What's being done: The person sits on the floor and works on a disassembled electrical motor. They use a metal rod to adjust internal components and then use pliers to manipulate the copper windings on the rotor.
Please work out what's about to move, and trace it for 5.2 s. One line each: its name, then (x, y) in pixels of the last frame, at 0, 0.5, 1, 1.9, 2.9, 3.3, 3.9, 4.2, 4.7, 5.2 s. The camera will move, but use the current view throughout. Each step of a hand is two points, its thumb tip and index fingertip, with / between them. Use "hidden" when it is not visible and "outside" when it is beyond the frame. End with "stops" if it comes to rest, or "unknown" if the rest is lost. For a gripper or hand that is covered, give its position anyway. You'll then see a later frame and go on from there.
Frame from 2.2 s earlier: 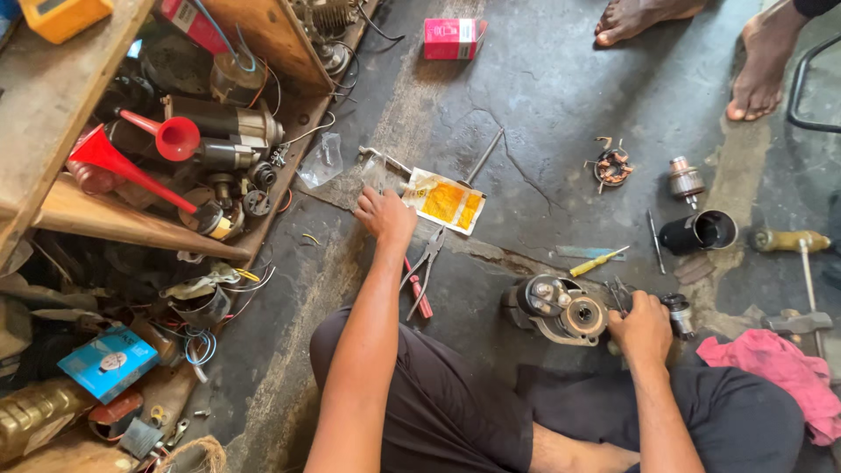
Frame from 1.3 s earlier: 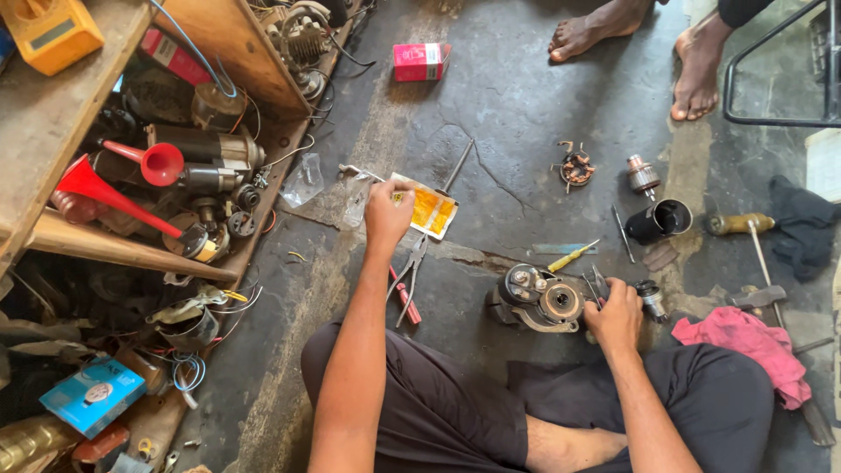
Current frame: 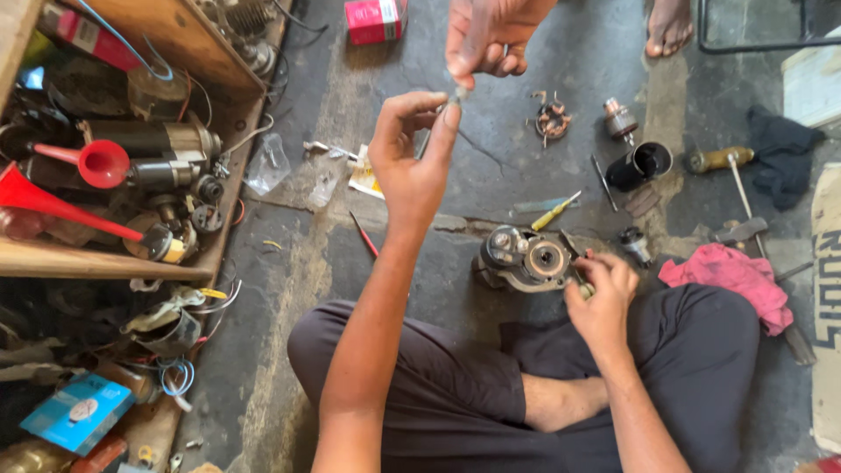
starter motor housing with solenoid: (522, 259) (522, 259) (520, 261) (510, 248) (498, 263) (505, 266) (515, 273) (512, 275) (515, 274) (520, 271)
metal T-handle socket wrench: (748, 210) (748, 210) (748, 210) (748, 210) (748, 210) (748, 210) (748, 210) (748, 210) (743, 210) outside
small metal bolt: (456, 96) (585, 332) (564, 312) (546, 312) (550, 267) hidden hidden hidden hidden hidden
left hand: (456, 110)/(440, 98) (571, 338)/(570, 309) (526, 314)/(525, 273) (557, 235)/(539, 232) (498, 229)/(484, 226) (530, 238)/(517, 204) (534, 303)/(544, 251) (534, 302)/(557, 254) (538, 299)/(546, 248) (540, 301)/(547, 249)
right hand: (571, 281)/(578, 261) (600, 345)/(585, 329) (573, 324)/(567, 316) (554, 321)/(550, 311) (559, 277)/(562, 263) (558, 283)/(552, 259) (683, 239)/(689, 231) (762, 232)/(772, 227) (764, 245)/(766, 242) (823, 280)/outside

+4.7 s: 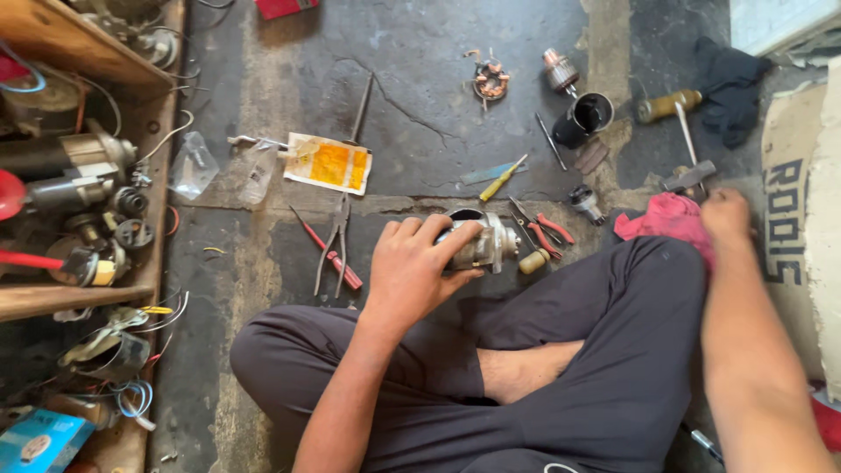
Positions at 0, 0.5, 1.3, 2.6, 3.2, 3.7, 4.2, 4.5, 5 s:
metal T-handle socket wrench: (691, 151) (783, 159) (742, 311) (576, 243) (572, 240) (579, 236) (586, 229) (585, 223) (586, 230)
left hand: (477, 278)/(478, 225) (480, 279)/(479, 226) (483, 280)/(478, 231) (481, 276)/(465, 222) (480, 277)/(464, 225) (483, 271)/(446, 230) (483, 267)/(452, 228) (485, 267)/(454, 228) (493, 269)/(476, 221)
right hand: (714, 184)/(717, 180) (766, 216)/(791, 218) (734, 241)/(727, 233) (646, 216)/(634, 199) (635, 213)/(630, 217) (631, 221)/(623, 211) (626, 222)/(619, 205) (620, 208)/(616, 211) (606, 207)/(663, 189)

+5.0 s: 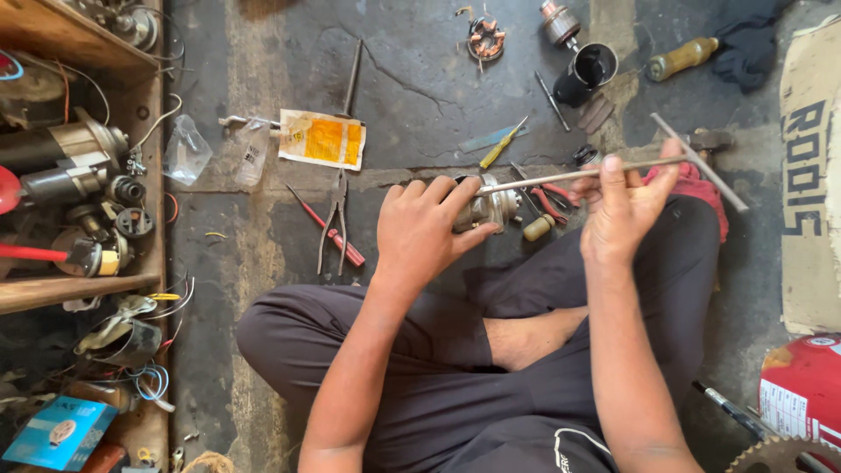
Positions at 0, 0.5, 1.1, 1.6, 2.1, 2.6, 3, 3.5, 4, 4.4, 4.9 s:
starter motor housing with solenoid: (470, 206) (474, 209) (478, 205) (481, 201) (482, 201) (481, 201) (480, 193) (481, 190) (482, 195) (479, 197) (474, 197)
left hand: (493, 230)/(473, 181) (494, 232)/(475, 186) (476, 228)/(469, 187) (470, 229)/(471, 178) (476, 230)/(473, 182) (477, 226)/(471, 180) (475, 222)/(473, 175) (478, 223)/(472, 167) (477, 221)/(472, 176) (472, 222)/(470, 175) (462, 218)/(464, 176)
right hand: (612, 159)/(673, 137) (704, 174)/(706, 141) (701, 195)/(687, 143) (687, 129)/(677, 156) (717, 129)/(671, 165) (694, 161)/(679, 140) (635, 164)/(641, 159) (641, 159)/(648, 162) (647, 169)/(654, 162) (652, 163)/(662, 156) (638, 158)/(643, 162)

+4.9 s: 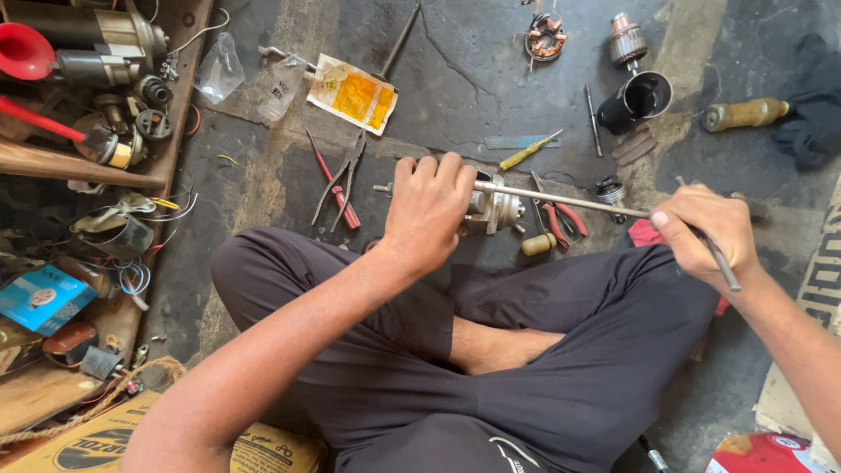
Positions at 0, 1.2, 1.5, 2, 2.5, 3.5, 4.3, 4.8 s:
metal T-handle socket wrench: (585, 204) (629, 225) (589, 244) (585, 236) (595, 241) (584, 244) (575, 236) (688, 227)
right hand: (654, 212)/(659, 219) (698, 259)/(712, 259) (657, 274)/(675, 267) (664, 244)/(669, 240) (698, 217)/(683, 262) (655, 275)/(678, 257) (657, 245)/(673, 254) outside/(789, 248)

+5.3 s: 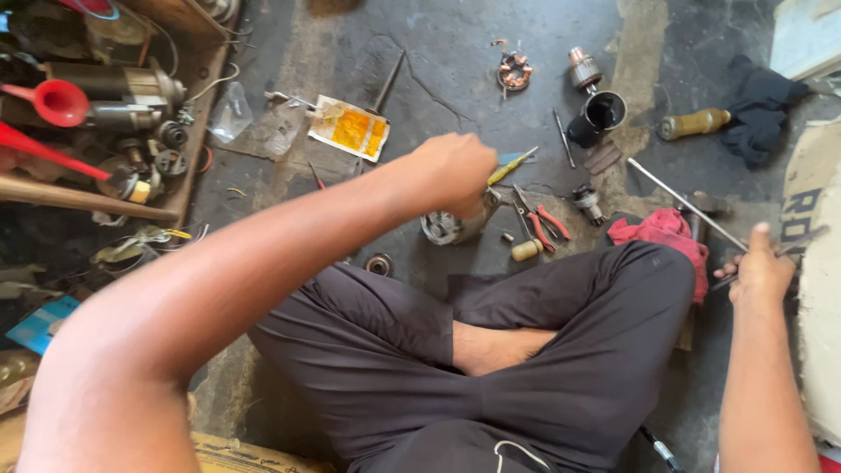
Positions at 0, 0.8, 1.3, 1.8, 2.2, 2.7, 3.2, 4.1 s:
starter motor housing with solenoid: (457, 217) (458, 193) (468, 178) (460, 181) stops
round metal cover plate: (378, 265) (378, 265) (393, 247) (496, 206) (464, 181) (467, 181) (469, 181) (464, 174)
left hand: (467, 194)/(469, 183) (425, 135)/(440, 181) (384, 130)/(416, 141) (428, 202)/(427, 137) (445, 198)/(426, 140) (446, 191)/(427, 142) (445, 192)/(429, 143) (440, 195)/(431, 144)
right hand: (760, 223)/(754, 238) (508, 286)/(505, 272) (398, 256)/(377, 227) (481, 230)/(500, 172) (459, 208)/(466, 147) (455, 204)/(472, 151) (466, 204)/(468, 155) (468, 198)/(453, 146)

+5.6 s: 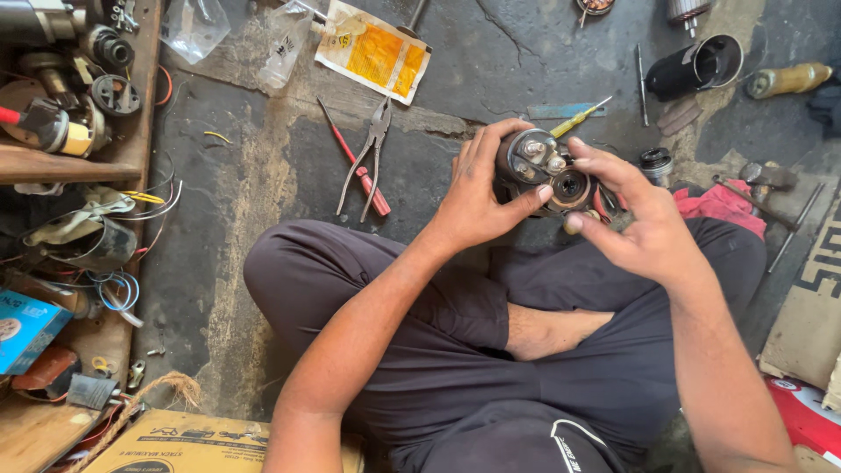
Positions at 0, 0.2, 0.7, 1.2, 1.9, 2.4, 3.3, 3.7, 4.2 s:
starter motor housing with solenoid: (543, 171) (543, 172) (544, 173) (547, 173) (544, 176) (539, 187) stops
pink rag: (720, 205) (720, 205) (720, 205) (720, 205) (720, 205) (720, 205) (707, 318) (668, 339) (569, 329)
left hand: (549, 193)/(525, 124) (548, 194)/(524, 125) (549, 195)/(528, 126) (548, 194)/(527, 126) (544, 192)/(524, 130) (544, 200)/(526, 138) (636, 327)/(645, 303) (617, 302)/(642, 322) outside/(710, 458)
right hand: (568, 224)/(577, 162) (585, 223)/(591, 163) (579, 219)/(591, 174) (769, 203)/(758, 230) (765, 144)/(735, 201) (761, 208)/(777, 217) (706, 346)/(705, 342) (727, 422)/(719, 401) (586, 344)/(601, 329)

